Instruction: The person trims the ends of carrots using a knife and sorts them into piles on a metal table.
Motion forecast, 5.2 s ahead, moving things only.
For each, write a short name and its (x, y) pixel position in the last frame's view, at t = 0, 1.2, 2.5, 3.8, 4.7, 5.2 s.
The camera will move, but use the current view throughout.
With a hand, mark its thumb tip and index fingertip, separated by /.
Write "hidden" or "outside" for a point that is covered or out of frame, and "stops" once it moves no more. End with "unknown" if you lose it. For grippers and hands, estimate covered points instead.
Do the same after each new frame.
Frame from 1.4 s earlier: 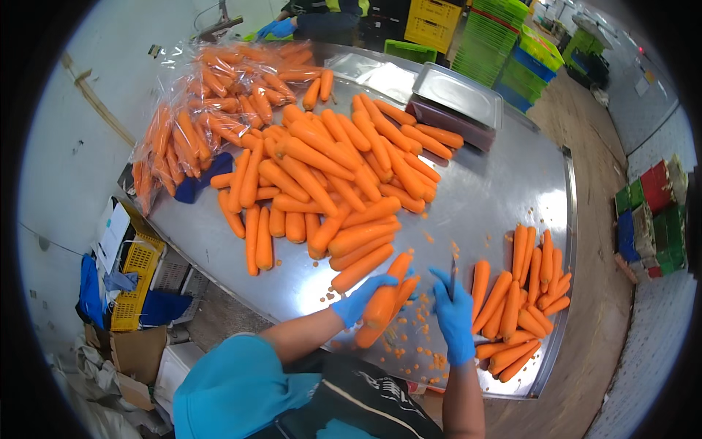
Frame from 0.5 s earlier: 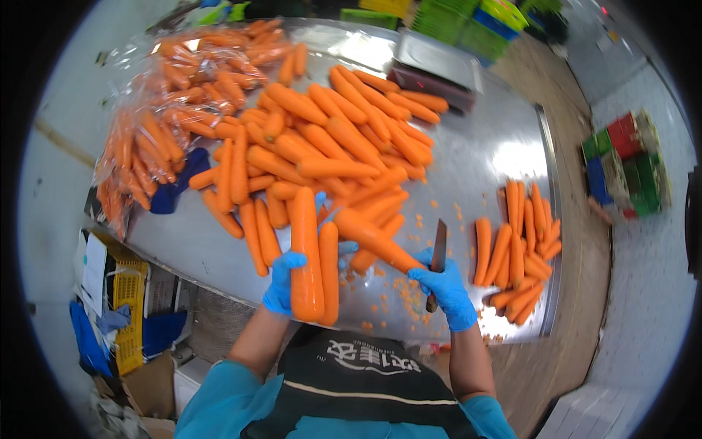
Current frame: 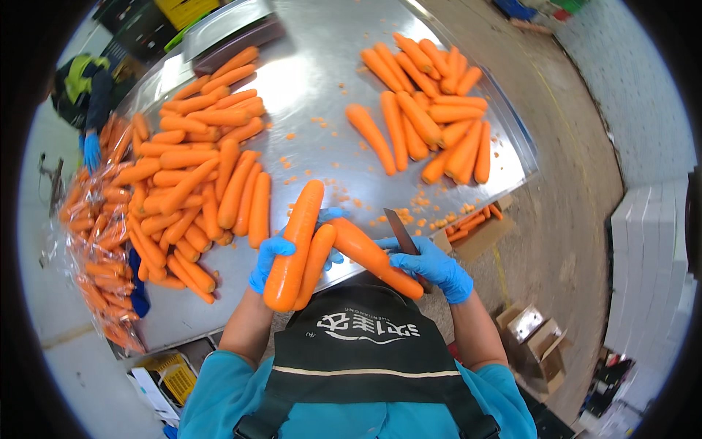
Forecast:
small knife: (404, 239) hidden (337, 216) (352, 214) (340, 203) (329, 209)
pair of carrots, one thick: (301, 250) (364, 223) (275, 217) (314, 227) (312, 217) (321, 217)
left hand: (293, 245)/(328, 210) (353, 197)/(365, 171) (269, 211)/(280, 181) (325, 242)/(317, 202) (277, 192)/(303, 184) (283, 196)/(309, 188)
right hand: (389, 262)/(377, 244) (440, 249)/(427, 240) (357, 219)/(331, 184) (375, 200)/(345, 169) (354, 200)/(335, 157) (348, 210)/(328, 166)

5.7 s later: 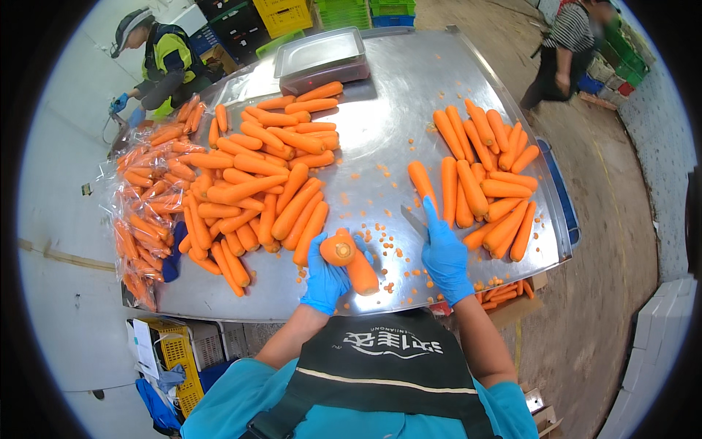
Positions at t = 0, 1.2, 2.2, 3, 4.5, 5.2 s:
small knife: (417, 225) hidden hidden (415, 263) (403, 257) (436, 234)
pair of carrots, one thick: (350, 260) (268, 121) hidden hidden hidden hidden
pair of carrots: (437, 190) (437, 190) (411, 218) (378, 250) (380, 248) (351, 230)
left hand: (323, 236)/(346, 233) (265, 128)/(277, 120) (417, 222)/(424, 214) (389, 241)/(393, 222) (390, 258)/(394, 238) (335, 200)/(345, 191)
right hand: (433, 237)/(430, 202) (441, 283)/(443, 263) (441, 275)/(442, 263) (425, 271)/(425, 238) (430, 260)/(419, 217) (443, 251)/(441, 224)

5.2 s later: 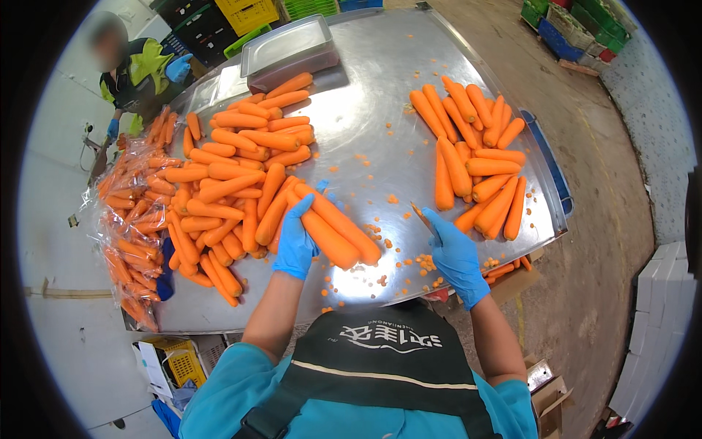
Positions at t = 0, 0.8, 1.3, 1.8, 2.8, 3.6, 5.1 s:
small knife: (424, 222) (421, 237) (465, 207) (449, 217) (405, 244) (394, 263) hidden
pair of carrots: (335, 228) (221, 138) hidden hidden hidden hidden hidden
small bunch of carrots: (450, 171) (450, 171) (450, 171) (461, 169) (373, 258) (363, 257) (189, 162)
left hand: (314, 199)/(325, 187) (211, 116)/(208, 114) (267, 129)/(266, 109) (453, 185)/(449, 145) (378, 264)/(390, 226) (373, 277)/(391, 234) (192, 147)/(192, 134)
right hand: (434, 238)/(429, 211) (431, 258)/(425, 234) (458, 234)/(462, 212) (476, 263)/(481, 245) (428, 252)/(417, 210) (418, 262)/(402, 221) (434, 267)/(426, 239)

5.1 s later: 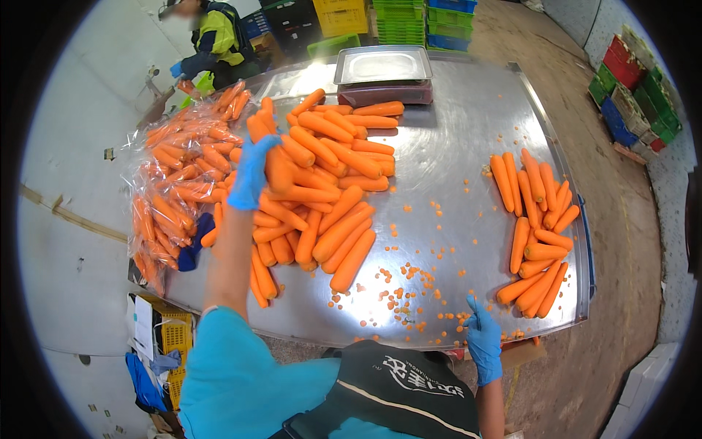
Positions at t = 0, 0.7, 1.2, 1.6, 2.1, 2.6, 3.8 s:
small knife: hidden hidden (553, 303) (499, 301) (490, 309) hidden (462, 302)
pair of carrots: (526, 279) (526, 279) (513, 280) (419, 262) (407, 257) (397, 256) (414, 294)
pair of long carrots: (545, 290) (545, 290) (541, 293) (456, 295) (448, 299) stops
left hand: (278, 139)/(278, 123) (463, 233)/(475, 212) (520, 307)/(537, 289) (434, 282)/(454, 253) (407, 277)/(427, 244) (416, 263)/(419, 245) (416, 317)/(436, 288)
right hand: (471, 326)/(472, 299) (545, 304)/(552, 295) (540, 302)/(538, 302) (487, 308)/(482, 304) (480, 318)/(476, 312) (469, 322)/(472, 307) (476, 316)/(482, 278)

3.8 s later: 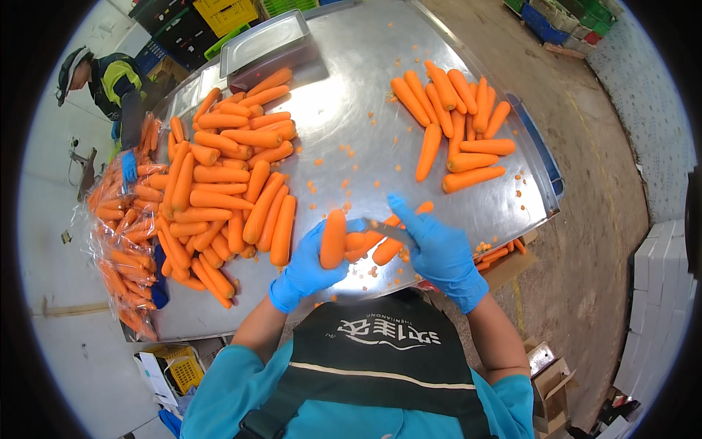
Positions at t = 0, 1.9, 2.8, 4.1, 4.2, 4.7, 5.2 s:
small knife: (389, 232) hidden hidden (389, 239) (410, 211) (400, 222) (374, 226)
pair of long carrots: (389, 234) (389, 234) (356, 227) (356, 246) (353, 242) (300, 222) (329, 236)
left hand: (347, 262)/(355, 226) (344, 198)/(346, 180) (364, 225)/(376, 207) (356, 258)/(370, 229) (350, 253)/(358, 222) (279, 208)/(301, 193) (307, 213)/(325, 209)
right hand: (414, 241)/(398, 199) (443, 256)/(437, 235) (438, 258)/(431, 228) (414, 244)/(404, 208) (425, 236)/(420, 206) (409, 244)/(403, 214) (341, 248)/(326, 212)

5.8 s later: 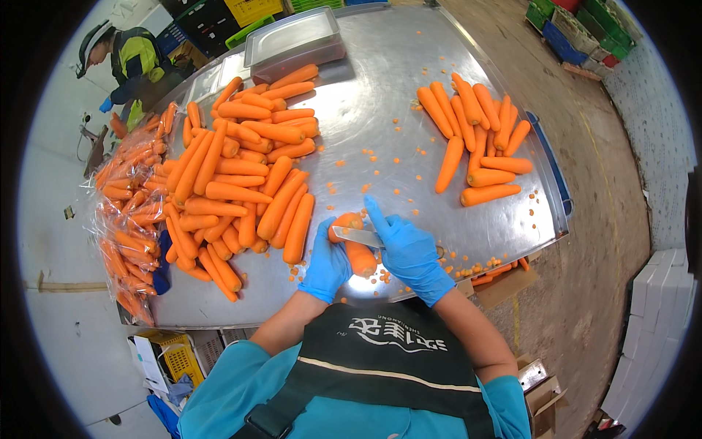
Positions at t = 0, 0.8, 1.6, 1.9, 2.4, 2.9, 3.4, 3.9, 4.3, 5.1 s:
small knife: (360, 236) (367, 251) (401, 234) (410, 229) (417, 255) hidden hidden hidden hidden (507, 220)
pair of long carrots: (353, 243) (333, 221) (324, 227) (229, 208) (196, 159) (180, 158) stops
single carrot: (450, 165) (450, 165) (450, 165) (450, 165) (450, 165) (450, 165) (450, 165) (450, 165) (439, 202) (456, 205)
single carrot: (489, 194) (489, 194) (489, 194) (489, 194) (489, 194) (489, 194) (489, 194) (489, 194) (489, 194) (480, 225)
left hand: (330, 221)/(352, 217) (314, 212)/(329, 208) (301, 225)/(317, 216) (212, 199)/(227, 180) (196, 141)/(193, 140) (171, 179)/(167, 171) (232, 207)/(232, 201) (419, 183)/(442, 172) (433, 209)/(443, 197) (473, 234)/(483, 221)
right hand: (383, 242)/(372, 199) (391, 249)/(383, 209) (427, 231)/(428, 201) (420, 244)/(417, 222) (420, 268)/(416, 248) (424, 277)/(420, 255) (414, 268)/(410, 251) (467, 229)/(466, 214) (510, 197)/(510, 182) (495, 229)/(489, 231)

